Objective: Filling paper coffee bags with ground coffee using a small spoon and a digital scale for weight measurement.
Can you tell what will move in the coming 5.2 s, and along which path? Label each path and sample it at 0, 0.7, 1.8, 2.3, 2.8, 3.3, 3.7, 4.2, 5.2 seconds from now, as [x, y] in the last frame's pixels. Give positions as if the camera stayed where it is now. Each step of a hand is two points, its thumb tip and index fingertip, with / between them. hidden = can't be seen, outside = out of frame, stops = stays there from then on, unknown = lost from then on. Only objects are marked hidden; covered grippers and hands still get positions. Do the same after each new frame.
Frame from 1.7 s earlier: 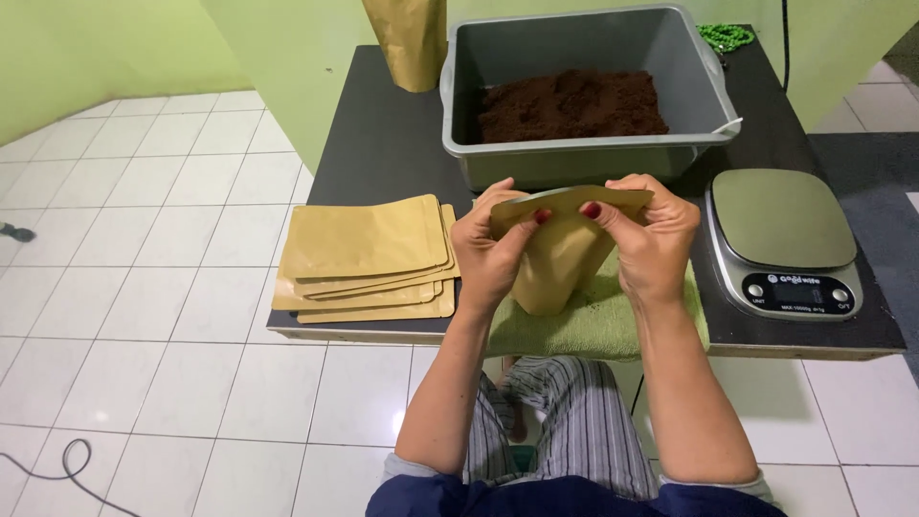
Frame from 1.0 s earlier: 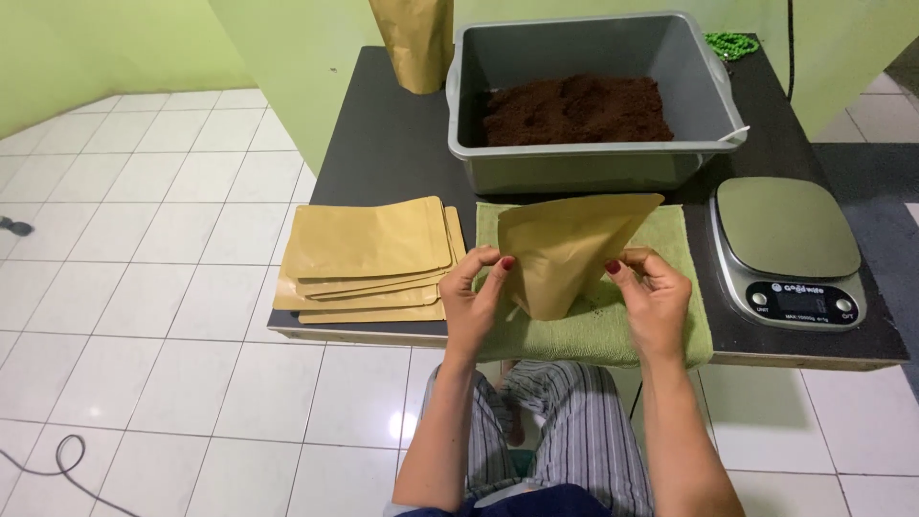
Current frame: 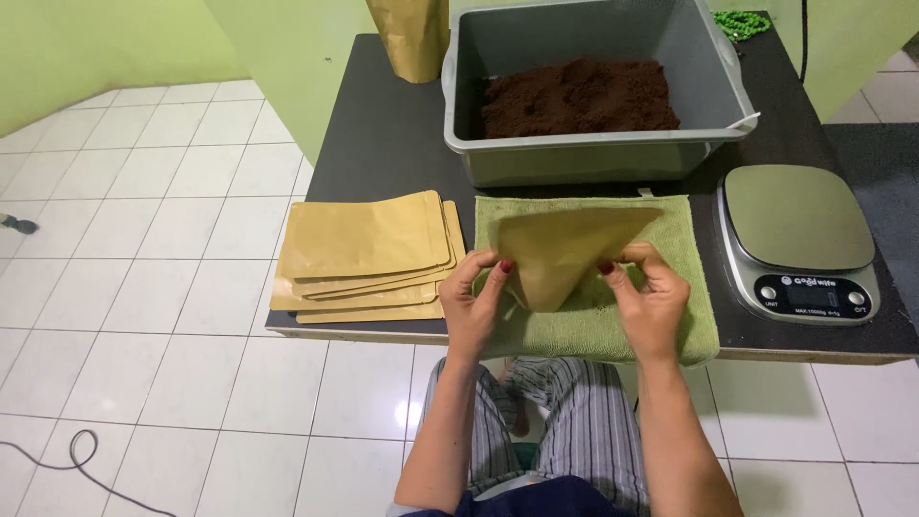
filled kraft paper pouch: [560, 253] [557, 247] [565, 245] [564, 240] [563, 240] [571, 239] [571, 243] [597, 264] [571, 252]
left hand: [507, 261]/[513, 253] [511, 265]/[514, 258] [516, 264]/[519, 256] [564, 222]/[545, 185] [567, 204]/[557, 198] [566, 204]/[557, 201] [561, 209]/[548, 194] [616, 190]/[616, 195] [507, 195]/[504, 213]
right hand: [605, 258]/[604, 258] [598, 263]/[597, 261] [605, 263]/[604, 259] [580, 213]/[623, 151] [560, 204]/[591, 177] [615, 183]/[627, 160] [643, 194]/[653, 178] [648, 199]/[638, 198] [641, 194]/[639, 207]

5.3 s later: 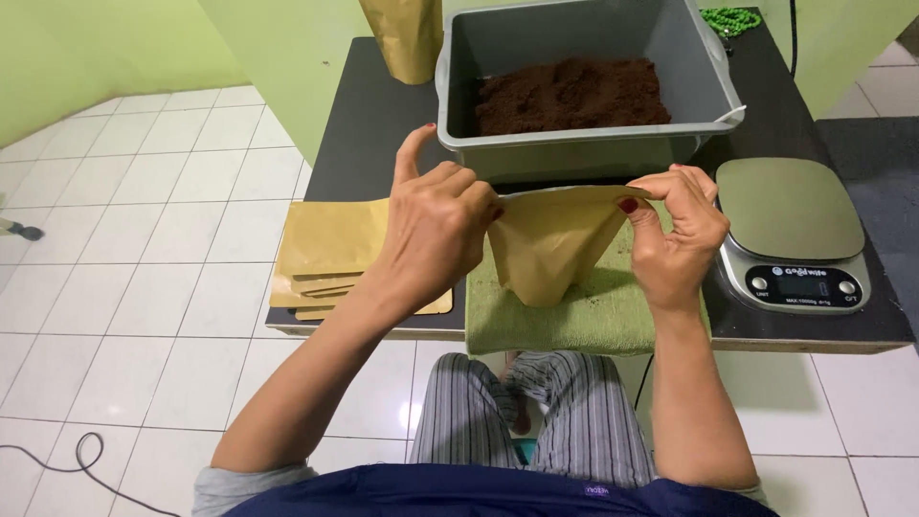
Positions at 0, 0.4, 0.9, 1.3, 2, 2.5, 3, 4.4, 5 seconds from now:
filled kraft paper pouch: [554, 240] [548, 238] [548, 252] [549, 246] [544, 248] [549, 240] [522, 206] [394, 37] [387, 60]
left hand: [497, 194]/[483, 205] [489, 256]/[487, 239] [499, 253]/[503, 249] [493, 262]/[497, 258] [491, 220]/[488, 207] [485, 210]/[492, 213] [445, 178]/[449, 171] [333, 4]/[316, 4] [369, 276]/[370, 197]
right hand: [619, 183]/[620, 195] [606, 244]/[604, 241] [597, 252]/[597, 253] [592, 255]/[589, 258] [608, 203]/[604, 208] [616, 187]/[607, 212] [600, 252]/[589, 244] [577, 266]/[579, 262] [576, 270]/[576, 258]

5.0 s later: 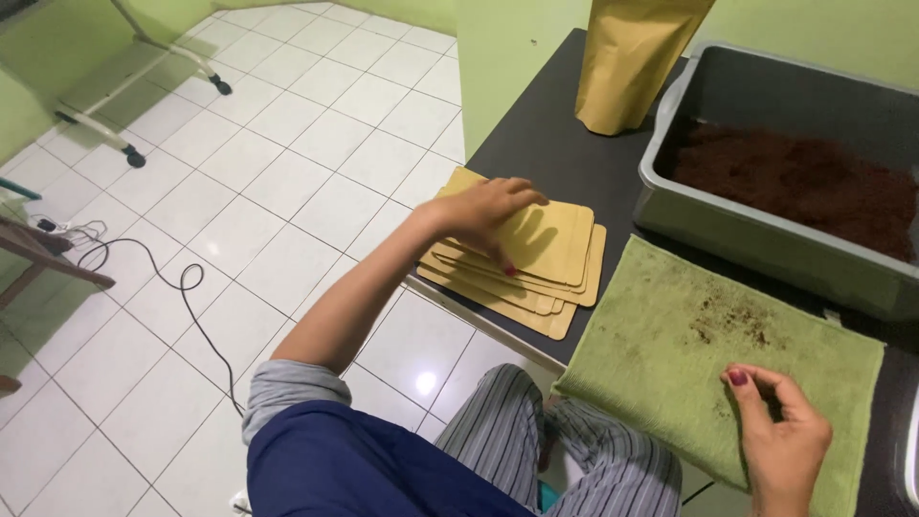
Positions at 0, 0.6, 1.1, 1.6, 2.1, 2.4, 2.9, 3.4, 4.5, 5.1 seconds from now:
empty kraft paper pouch: [520, 234] [521, 225] [615, 222] [703, 462] [689, 465] [691, 489] [708, 437] [671, 404] [680, 418] [710, 429]
left hand: [507, 275]/[542, 201] [533, 262]/[538, 238] [538, 253]/[555, 246] [595, 455]/[610, 447] [603, 466]/[617, 461] [607, 460]/[619, 459] outside/[646, 463] [579, 385]/[682, 352] [635, 412]/[557, 305] [635, 474]/[596, 348]
right hand: [730, 383]/[736, 371] [729, 386]/[734, 375] [741, 388]/[747, 374] outside [698, 507]/[745, 498] outside [752, 463]/[779, 488] [710, 499]/[698, 500] outside/[770, 482] [807, 516]/[803, 498]

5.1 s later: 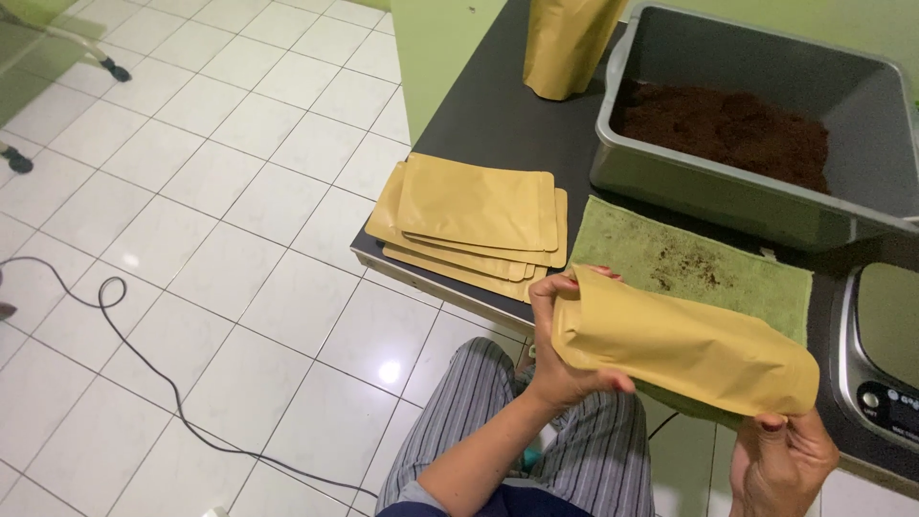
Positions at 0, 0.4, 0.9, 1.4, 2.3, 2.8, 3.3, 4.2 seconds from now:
empty kraft paper pouch: [684, 349] [742, 323] [697, 345] [621, 355] [672, 298] [736, 223] [669, 215] [637, 246]
small white spoon: [906, 221] [906, 221] [906, 221] [906, 221] [906, 221] [906, 221] [831, 172] [717, 98]
left hand: [630, 393]/[579, 288] [627, 374]/[590, 262] [666, 353]/[664, 249] [657, 347]/[639, 270] [642, 350]/[627, 264] [738, 314]/[702, 154] [648, 183]/[709, 177] [609, 301]/[609, 223]
right hand: [765, 413]/[759, 400] [822, 399]/[831, 384] [745, 429]/[753, 432] [683, 414]/[705, 382] [667, 376]/[705, 313] [712, 316]/[738, 258] [895, 186]/outside [782, 111]/[757, 92]

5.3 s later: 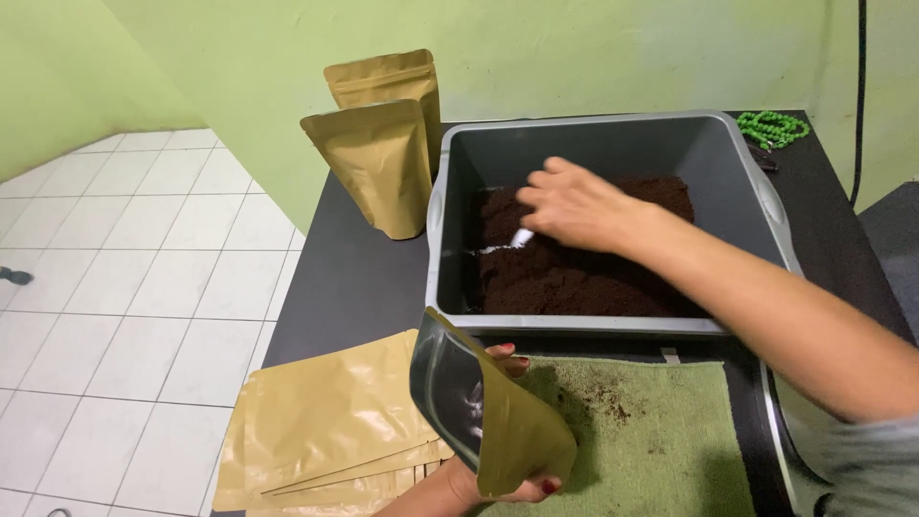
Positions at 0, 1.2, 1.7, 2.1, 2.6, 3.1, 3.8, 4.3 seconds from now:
empty kraft paper pouch: hidden [512, 402] [517, 399] [520, 402] [499, 461] [511, 448] [514, 442] [527, 464]
small white spoon: [523, 236] [506, 206] [625, 181] [640, 194] [622, 233] [629, 251] [631, 242] [618, 292]
right hand: [543, 214]/[544, 223] [550, 196]/[531, 190] [664, 177]/[649, 174] [691, 202]/[675, 197] [669, 238]/[656, 237] [671, 241]/[666, 239] [679, 239]/[659, 237] [679, 312]/[664, 305]

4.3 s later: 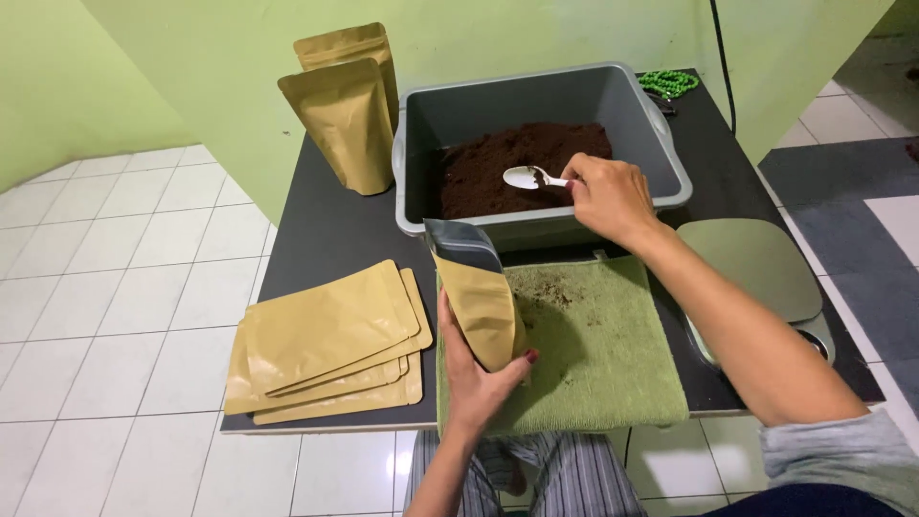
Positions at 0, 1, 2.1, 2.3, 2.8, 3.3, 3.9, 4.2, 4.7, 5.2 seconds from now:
empty kraft paper pouch: [478, 299] [468, 292] [492, 303] [495, 301] [496, 298] [498, 301] [499, 300] [492, 300] [498, 303] [499, 305]
small white spoon: [537, 178] [594, 175] [545, 153] [516, 144] [516, 124] [574, 99] [576, 120] [539, 136] [574, 155] [612, 188]
left hand: [532, 358]/[445, 288] [525, 350]/[437, 281] [531, 349]/[461, 275] [534, 345]/[464, 272] [536, 332]/[468, 266] stops
right hand: [582, 185]/[572, 184] [609, 164]/[616, 163] [576, 153]/[564, 148] [558, 143]/[544, 147] [552, 120]/[538, 118] [598, 116]/[598, 108] [600, 127]/[602, 121] [568, 132]/[551, 129] [605, 149]/[612, 151] [629, 170]/[638, 171]

